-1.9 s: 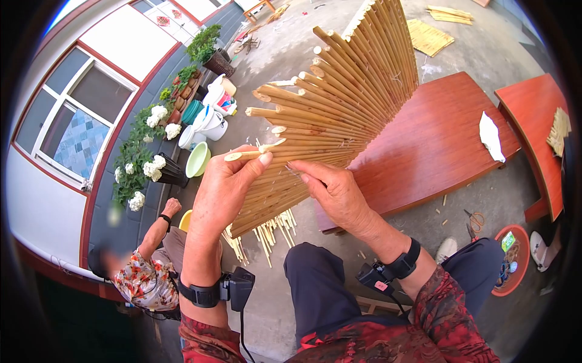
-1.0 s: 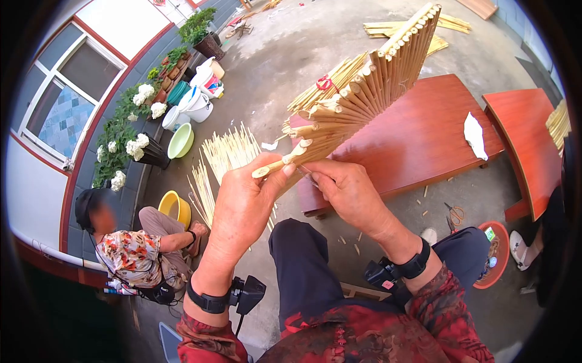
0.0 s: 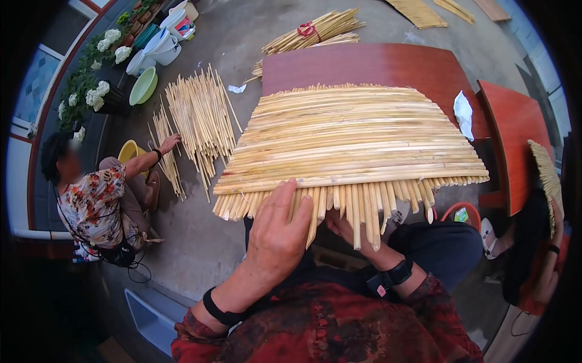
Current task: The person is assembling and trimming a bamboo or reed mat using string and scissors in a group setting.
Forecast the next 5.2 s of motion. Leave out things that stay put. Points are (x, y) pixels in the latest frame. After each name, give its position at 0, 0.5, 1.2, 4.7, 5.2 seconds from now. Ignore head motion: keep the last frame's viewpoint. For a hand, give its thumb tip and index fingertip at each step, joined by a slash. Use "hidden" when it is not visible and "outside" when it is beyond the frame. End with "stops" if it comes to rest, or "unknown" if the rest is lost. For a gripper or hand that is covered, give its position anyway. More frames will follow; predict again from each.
woven reed mat: (346, 150) (344, 150) (343, 151) (337, 143) (335, 140)
left hand: (303, 215)/(308, 196) (302, 225)/(305, 199) (306, 229)/(301, 199) (306, 219)/(303, 188) (304, 212)/(301, 184)
right hand: (330, 203)/(328, 215) (323, 210)/(328, 206) (317, 218)/(317, 206) unknown

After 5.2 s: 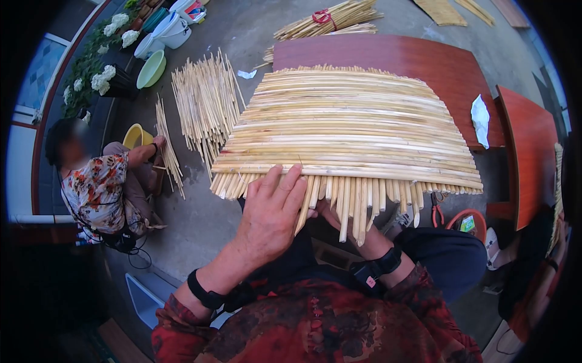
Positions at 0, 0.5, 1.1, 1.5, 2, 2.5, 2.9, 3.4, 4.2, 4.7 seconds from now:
woven reed mat: (344, 134) (348, 122) (359, 112) (361, 115) (340, 118) (353, 112) stops
red-handled pliers: (436, 211) (436, 211) (430, 204) (427, 201) (424, 197) (432, 206) (459, 196) (381, 198) (345, 186) (345, 187)
left hand: (305, 210)/(304, 180) (310, 200)/(310, 177) (340, 181)/(342, 164) (334, 183)/(340, 166) (315, 195)/(320, 176) (304, 195)/(304, 195) (328, 204)/(330, 201) (353, 213)/(364, 207) (341, 198)/(347, 197) (344, 194)/(351, 196)

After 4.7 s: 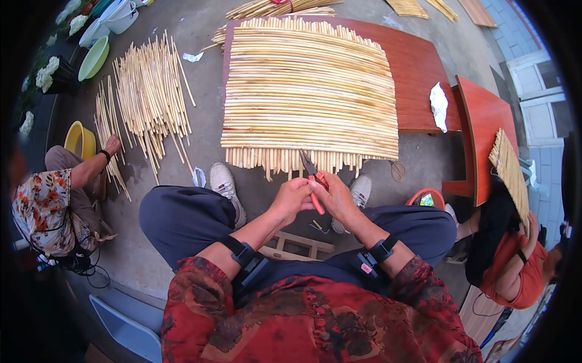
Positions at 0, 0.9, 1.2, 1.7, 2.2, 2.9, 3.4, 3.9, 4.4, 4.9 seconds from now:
red-handled pliers: (312, 175) (311, 168) (308, 165) (311, 164) (349, 161) hidden hidden hidden hidden hidden
needle with thin string: hidden hidden hidden hidden (325, 143) hidden hidden hidden (305, 162) (315, 150)
left hand: (313, 183)/(319, 184) (308, 180)/(316, 175) (294, 170)/(294, 161) (293, 170)/(289, 145) (296, 167)/(295, 142) (278, 170)/(279, 180) (269, 171)/(272, 177) (271, 174)/(276, 180) (268, 186)/(273, 192) (268, 187)/(272, 190)
right hand: (313, 182)/(320, 175) (310, 189)/(320, 171) (312, 186)/(320, 170) (316, 182)/(322, 168) (356, 182)/(361, 166) (406, 206)/(409, 201) (394, 232)/(397, 228) (443, 185)/(443, 168) (317, 178)/(317, 175) (333, 148)/(336, 145)

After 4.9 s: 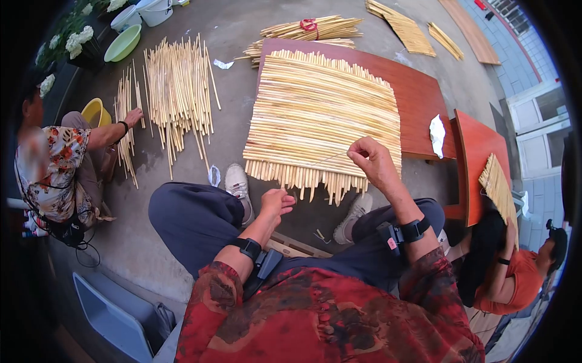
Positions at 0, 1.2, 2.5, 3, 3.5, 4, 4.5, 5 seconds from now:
needle with thin string: (333, 158) (386, 150) (316, 198) (328, 199) (338, 200) (349, 200) (350, 197) hidden
left hand: (282, 193)/(284, 196) (305, 190)/(302, 168) (307, 183)/(311, 165) (310, 183)/(312, 163) (307, 182)/(311, 162) (250, 140)/(241, 139) (267, 144)/(267, 150) (288, 166)/(291, 164)
right hand: (347, 157)/(349, 155) (410, 111)/(410, 115) (317, 183)/(318, 189) (312, 153)/(307, 164) (313, 159)/(309, 166) (369, 200)/(368, 201) (318, 227)/(315, 229) (340, 195)/(334, 193)

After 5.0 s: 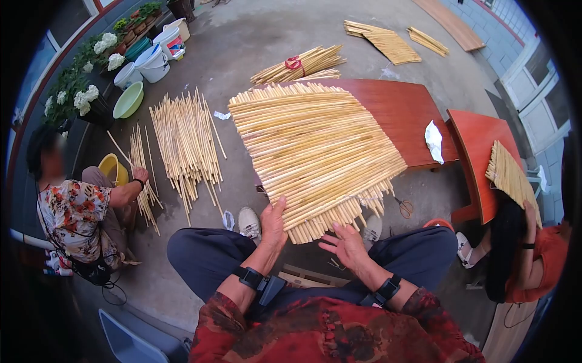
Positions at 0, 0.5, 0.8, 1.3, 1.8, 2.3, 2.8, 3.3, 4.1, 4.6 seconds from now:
woven reed mat: (316, 156) (313, 147) (310, 148) (325, 145) (318, 145) (322, 143) (323, 140) (310, 146) (304, 145) (304, 145)
blue-handled scissors: hidden hidden hidden hidden hidden (425, 255) (425, 255) (417, 248) (362, 224) (310, 238)
left hand: (286, 200)/(290, 197) (352, 208)/(358, 208) (348, 216)/(351, 222) (264, 177)/(266, 180) (271, 202)/(275, 200) (284, 207)/(284, 209) (282, 209)/(281, 211) (282, 212)/(281, 214) (344, 227)/(355, 221) (301, 216)/(312, 226)
right hand: (339, 219)/(335, 219) (392, 194)/(379, 197) (371, 209)/(366, 207) (386, 193)/(383, 189) (382, 162)/(383, 164) (428, 223)/(427, 224) (401, 252)/(403, 248) (422, 257)/(431, 249) (369, 247)/(369, 224) (322, 252)/(315, 245)

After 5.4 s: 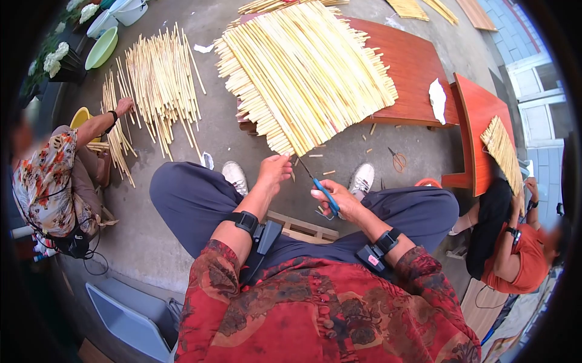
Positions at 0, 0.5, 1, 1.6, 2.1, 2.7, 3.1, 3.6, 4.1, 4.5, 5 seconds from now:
blue-handled scissors: (321, 189) (318, 184) (319, 183) (320, 184) (319, 186) (319, 187) (322, 207) (323, 196) (319, 187) (321, 187) (318, 192)
left hand: (286, 153)/(289, 159) (288, 153)/(292, 161) (288, 153)/(292, 161) (292, 158)/(293, 163) (295, 162)/(296, 168) (294, 162)/(290, 167) (284, 148)/(281, 155) (288, 155)/(284, 159) (288, 156)/(283, 160) (287, 157)/(283, 162) (287, 161)/(283, 166)
right hand: (311, 193)/(313, 192) (311, 186)/(310, 185) (312, 192)/(312, 188) (316, 194)/(318, 186) (313, 193)/(313, 189) (313, 194)/(315, 187) (317, 201)/(318, 204) (316, 202)/(316, 199) (313, 193)/(313, 194) (313, 195)/(313, 194) (318, 198)/(321, 192)

